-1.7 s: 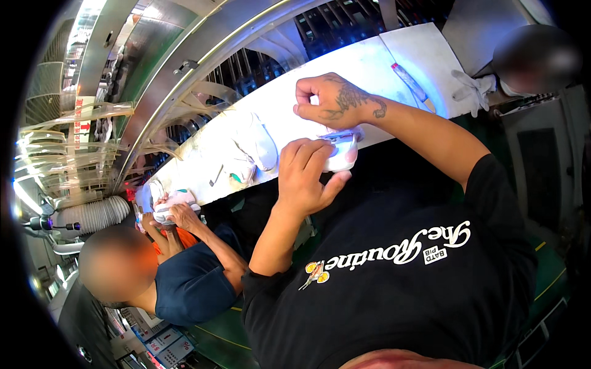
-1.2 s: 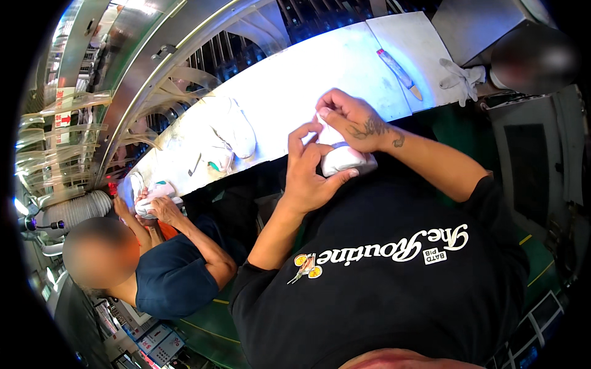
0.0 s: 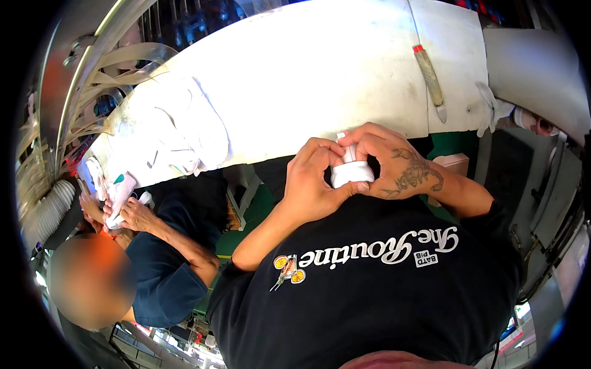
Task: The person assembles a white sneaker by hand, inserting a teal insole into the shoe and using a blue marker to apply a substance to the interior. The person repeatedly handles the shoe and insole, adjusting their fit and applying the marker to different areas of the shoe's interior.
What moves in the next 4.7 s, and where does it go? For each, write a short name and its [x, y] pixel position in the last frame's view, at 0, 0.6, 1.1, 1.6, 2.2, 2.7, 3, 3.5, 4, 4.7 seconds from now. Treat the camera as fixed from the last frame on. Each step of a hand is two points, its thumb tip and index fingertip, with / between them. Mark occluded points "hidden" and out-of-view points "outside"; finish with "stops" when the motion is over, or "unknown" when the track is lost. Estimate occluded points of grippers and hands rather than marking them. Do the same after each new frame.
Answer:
white sneaker with teal insert: [351, 166] [349, 173] [319, 179] [343, 178] [349, 175] [358, 170] [322, 164] [287, 168] [301, 171] [340, 163]
blue marker-like tool with red end: [429, 80] [429, 80] [429, 80] [429, 80] [429, 80] [429, 80] [429, 80] [429, 80] [429, 80] [413, 63]
left hand: [362, 187]/[338, 161] [361, 193]/[342, 141] [333, 194]/[306, 164] [351, 195]/[347, 166] [357, 188]/[350, 153] [370, 186]/[373, 153] [327, 187]/[312, 148] [299, 191]/[275, 155] [330, 200]/[282, 157] [331, 190]/[327, 159]
right hand: [352, 188]/[364, 160] [355, 197]/[353, 143] [340, 187]/[336, 186] [347, 192]/[360, 188] [374, 198]/[378, 162] [366, 182]/[345, 104] [350, 174]/[343, 113] [309, 170]/[309, 157] [313, 191]/[307, 175] [410, 70]/[424, 58]

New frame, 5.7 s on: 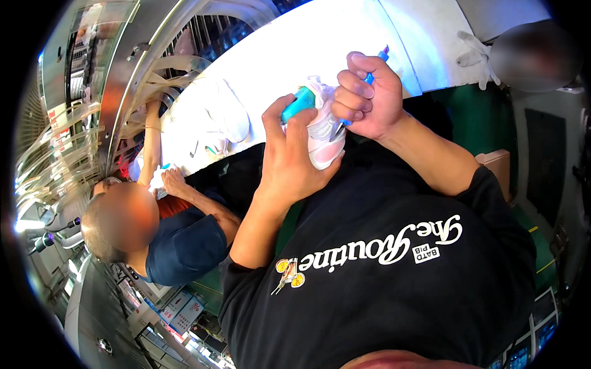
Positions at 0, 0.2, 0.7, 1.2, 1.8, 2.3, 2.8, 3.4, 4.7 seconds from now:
white sneaker with teal insert: [321, 125] [324, 132] [317, 107] [330, 115] [334, 115] [319, 116] [311, 113] [300, 103] [310, 107]
blue marker-like tool with red end: [366, 83] [373, 98] [354, 149] [379, 66] [392, 91] [360, 60] [353, 69] [347, 42] [315, 92]
left hand: [332, 154]/[312, 110] [333, 157]/[319, 118] [321, 144]/[297, 107] [335, 143]/[324, 98] [341, 143]/[337, 100] [327, 142]/[321, 100] [322, 138]/[309, 104] [304, 132]/[287, 97] [331, 113]/[297, 81]
right hand: [352, 57]/[365, 79] [360, 73]/[372, 93] [355, 109]/[369, 128] [362, 37]/[373, 58] [379, 66]/[389, 90] [331, 46]/[346, 63] [345, 41]/[358, 61] [331, 19]/[341, 37] [307, 75]/[318, 85]

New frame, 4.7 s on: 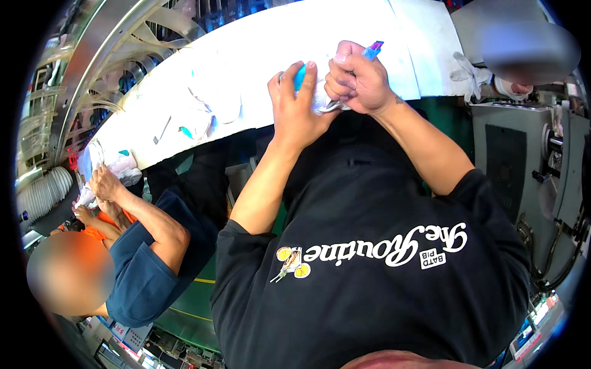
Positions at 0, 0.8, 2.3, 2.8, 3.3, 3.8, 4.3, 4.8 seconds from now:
white sneaker with teal insert: [319, 92] [335, 90] [328, 88] [350, 80] [399, 72] [432, 85] [341, 59] [343, 57]
blue marker-like tool with red end: [357, 69] [366, 88] [366, 79] [378, 82] [408, 84] [457, 103] [427, 44] [391, 28]
left hand: [335, 104]/[317, 62] [335, 107]/[328, 69] [338, 122]/[319, 77] [354, 113]/[352, 71] [393, 105]/[414, 69] [413, 106]/[433, 60] [327, 90]/[329, 33] [335, 85]/[334, 30]
right hand: [341, 55]/[349, 67] [345, 113]/[351, 63] [343, 112]/[357, 59] [348, 108]/[372, 56] [388, 100]/[393, 55] [444, 107]/[436, 90] [432, 32]/[398, 38] [395, 3]/[384, 25]

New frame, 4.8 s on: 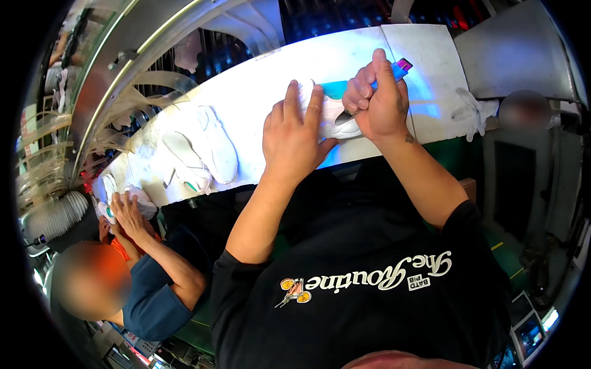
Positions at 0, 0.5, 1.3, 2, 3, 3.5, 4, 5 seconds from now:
white sneaker with teal insert: [332, 113] [334, 118] [338, 114] [342, 123] [347, 126] [345, 144] [321, 162] [336, 141]
blue marker-like tool with red end: [379, 85] [376, 117] [349, 112] [386, 98] [398, 104] [401, 136] [383, 99] [396, 102]
left hand: [327, 140]/[320, 86] [326, 139]/[325, 94] [327, 133]/[327, 95] [339, 139]/[329, 101] [353, 143]/[337, 101] [353, 155]/[347, 125] [345, 185]/[306, 140] [350, 164]/[326, 121]
right hand: [384, 53]/[372, 81] [364, 90]/[370, 118] [328, 131]/[345, 79] [368, 69]/[367, 99] [394, 69]/[391, 93] [393, 106]/[397, 128] [371, 110]/[377, 88] [336, 161]/[327, 108]

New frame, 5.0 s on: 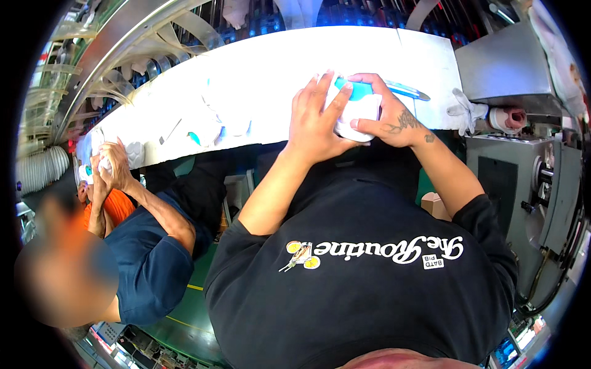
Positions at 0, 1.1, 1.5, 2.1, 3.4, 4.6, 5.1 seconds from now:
white sneaker with teal insert: [356, 109] [349, 98] [352, 106] [310, 128] [315, 85] [341, 129] [343, 126]
left hand: [362, 136]/[353, 86] [343, 116]/[319, 81] [354, 140]/[343, 69] [296, 145]/[294, 87] [294, 95]/[283, 80] [345, 155]/[344, 108] [344, 157]/[341, 116]
right hand: [354, 126]/[351, 80] [357, 112]/[369, 74] [356, 133]/[359, 66] [313, 163]/[311, 85] [400, 100]/[403, 85] [417, 63]/[387, 81] [421, 65]/[394, 81]

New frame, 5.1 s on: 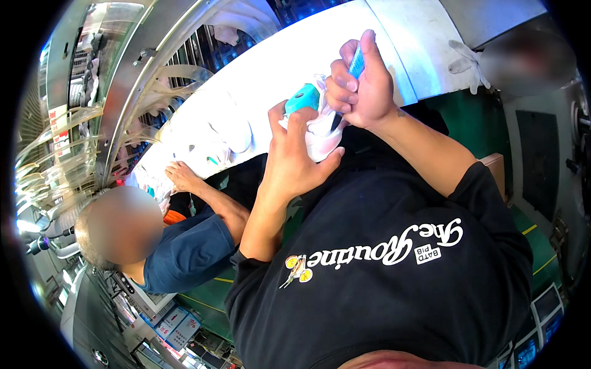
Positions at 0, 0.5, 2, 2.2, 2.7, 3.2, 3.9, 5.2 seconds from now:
white sneaker with teal insert: [319, 122] [318, 123] [301, 113] [300, 109] [302, 88] hidden hidden hidden
blue marker-like tool with red end: [354, 72] [351, 82] [401, 55] stops
white sneaker with teal insert: hidden hidden hidden hidden [226, 31] [226, 31] [245, 22] [261, 104]
left hand: [332, 151]/[312, 114] [327, 147]/[314, 118] [294, 138]/[283, 119] [294, 132]/[274, 106] [303, 101]/[270, 80] [298, 117]/[283, 108] [261, 21]/[246, 21] [264, 100]/[250, 95]
right hand: [374, 30]/[349, 61] [371, 42]/[344, 72] [306, 132]/[310, 74] [306, 133]/[309, 75] [337, 119]/[344, 65] unknown

